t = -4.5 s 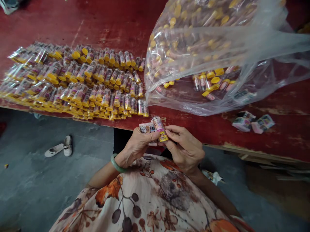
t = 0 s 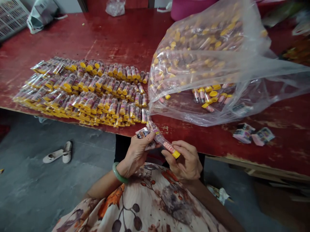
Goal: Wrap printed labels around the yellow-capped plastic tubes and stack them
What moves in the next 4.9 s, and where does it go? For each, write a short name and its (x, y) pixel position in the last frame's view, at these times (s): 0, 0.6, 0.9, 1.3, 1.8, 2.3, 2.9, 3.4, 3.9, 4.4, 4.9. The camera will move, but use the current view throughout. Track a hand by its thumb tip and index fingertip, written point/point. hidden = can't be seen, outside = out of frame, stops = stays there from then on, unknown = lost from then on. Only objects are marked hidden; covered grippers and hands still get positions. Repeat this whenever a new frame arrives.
bunch of printed label sleeves: (143, 134) (147, 137) (149, 138) (149, 138) (149, 139) (134, 134) (90, 97) (119, 134) (133, 132) (144, 131) (139, 130)
yellow-capped plastic tube: (168, 146) (160, 138) (162, 138) (162, 137) (160, 137) (144, 132) hidden hidden hidden hidden hidden
yellow-capped plastic tube: hidden hidden hidden hidden hidden hidden hidden hidden (183, 119) (167, 132) (163, 149)
left hand: (156, 132)/(154, 132) (162, 141)/(160, 138) (165, 142)/(162, 140) (164, 141)/(162, 139) (163, 141)/(161, 139) (147, 133)/(147, 134) (96, 101)/(92, 101) (121, 122)/(125, 125) (142, 130)/(141, 128) (155, 133)/(154, 129) (152, 130)/(148, 126)
right hand: (164, 150)/(173, 147) (169, 148)/(167, 142) (171, 147)/(167, 145) (171, 146)/(165, 145) (169, 145)/(164, 145) (164, 148)/(160, 148) (159, 149)/(157, 152) unknown

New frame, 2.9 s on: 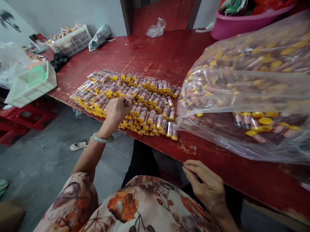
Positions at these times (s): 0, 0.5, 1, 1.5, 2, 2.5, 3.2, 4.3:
bunch of printed label sleeves: (126, 102) (147, 140) (162, 142) (173, 144) (168, 142) (167, 143) (168, 145) (173, 150)
yellow-capped plastic tube: hidden hidden (222, 142) (200, 151) (194, 169) (192, 162) (190, 158) (187, 155)
left hand: (131, 107)/(128, 106) (151, 129)/(154, 133) (173, 142)/(169, 140) (186, 149)/(184, 144) (183, 145)/(177, 139) (182, 144)/(178, 142) (185, 149)/(179, 146) (188, 157)/(186, 155)

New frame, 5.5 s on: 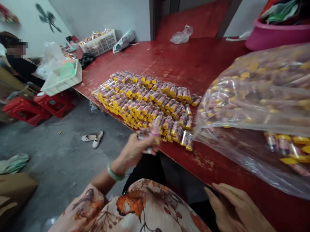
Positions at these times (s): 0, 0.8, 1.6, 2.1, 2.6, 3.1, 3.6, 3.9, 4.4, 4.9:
bunch of printed label sleeves: (144, 136) (123, 109) (200, 155) (201, 157) (202, 159) (195, 160) (201, 161) (205, 166) (209, 172) (208, 173)
yellow-capped plastic tube: hidden hidden (227, 187) (239, 195) (247, 197) (225, 192) (217, 173) (225, 180) (229, 182) (227, 181)
left hand: (157, 136)/(154, 138) (130, 103)/(134, 107) (216, 168)/(206, 162) (218, 164)/(209, 161) (219, 165)/(211, 165) (217, 169)/(207, 167) (220, 174)/(211, 167) (228, 187)/(219, 177) (228, 191)/(220, 184) (228, 192)/(220, 185)
right hand: (209, 188)/(213, 187) (238, 129)/(235, 130) (219, 175)/(218, 173) (237, 183)/(230, 175) (247, 204)/(260, 203) (216, 193)/(240, 203) (225, 196)/(230, 185) (236, 200)/(239, 197) (236, 201)/(241, 200) (234, 201)/(237, 201)

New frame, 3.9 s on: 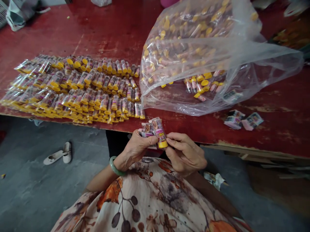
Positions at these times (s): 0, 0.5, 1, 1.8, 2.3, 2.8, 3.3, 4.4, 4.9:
bunch of printed label sleeves: (146, 130) (151, 133) (150, 134) (101, 131) (91, 100) (115, 131) (141, 129) (140, 136) (140, 136)
yellow-capped plastic tube: (159, 133) (162, 133) (161, 133) (112, 120) hidden hidden hidden hidden hidden
left hand: (160, 138)/(158, 133) (162, 141)/(160, 137) (162, 142)/(160, 138) (115, 128)/(116, 132) (99, 103)/(92, 110) (116, 124)/(121, 124) (149, 129)/(148, 128) (147, 129)/(147, 129) (146, 128)/(145, 129)
right hand: (168, 143)/(166, 142) (168, 144)/(168, 142) (168, 145)/(166, 145) (160, 144)/(161, 144) (163, 138)/(162, 139) (155, 81)/(157, 85) (161, 126)/(158, 128) (167, 144)/(170, 140) (166, 149)/(170, 144)

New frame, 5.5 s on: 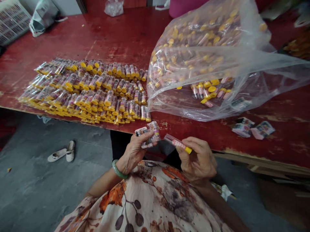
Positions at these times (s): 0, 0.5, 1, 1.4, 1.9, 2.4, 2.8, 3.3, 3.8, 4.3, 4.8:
bunch of printed label sleeves: (145, 135) (146, 135) (149, 138) (148, 138) (153, 141) (152, 140) (151, 140) (57, 116) (36, 111) (146, 132) (155, 131)
yellow-capped plastic tube: (178, 144) (180, 145) (173, 149) (166, 143) (166, 139) (165, 137) (163, 137) (70, 106) hidden hidden hidden
yellow-capped plastic tube: hidden hidden hidden hidden hidden hidden hidden hidden hidden (191, 90) (175, 148)
left hand: (154, 132)/(151, 129) (155, 129)/(153, 127) (157, 130)/(155, 130) (159, 134)/(157, 135) (165, 142)/(165, 140) (165, 140)/(166, 141) (164, 141)/(164, 140) (78, 108)/(80, 114) (64, 103)/(71, 108) (153, 129)/(153, 129) (164, 130)/(162, 128)
right hand: (178, 146)/(183, 143) (181, 147)/(185, 145) (171, 153)/(177, 151) (163, 150)/(168, 148) (174, 149)/(172, 144) (172, 148)/(170, 144) (170, 150)/(167, 146) (165, 151)/(162, 151) (180, 114)/(180, 116) (192, 92)/(188, 91) (165, 134)/(166, 136)

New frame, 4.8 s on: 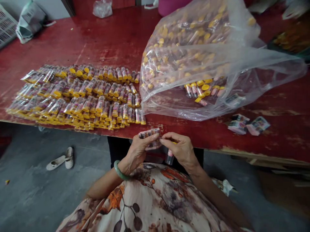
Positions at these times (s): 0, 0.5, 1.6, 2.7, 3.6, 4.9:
bunch of printed label sleeves: (150, 137) (145, 138) (144, 142) (148, 148) (148, 150) hidden
yellow-capped plastic tube: (171, 153) (172, 151) (159, 150) (161, 143) (160, 145) hidden
left hand: (158, 135)/(156, 132) (153, 134)/(151, 134) (152, 136)/(153, 137) (158, 146)/(161, 148) (159, 150)/(162, 147) (60, 108)/(59, 110)
right hand: (159, 139)/(161, 141) (175, 150)/(175, 149) (163, 164)/(164, 148) (166, 154)/(166, 153) (165, 155)/(162, 157) (161, 137)/(159, 139)

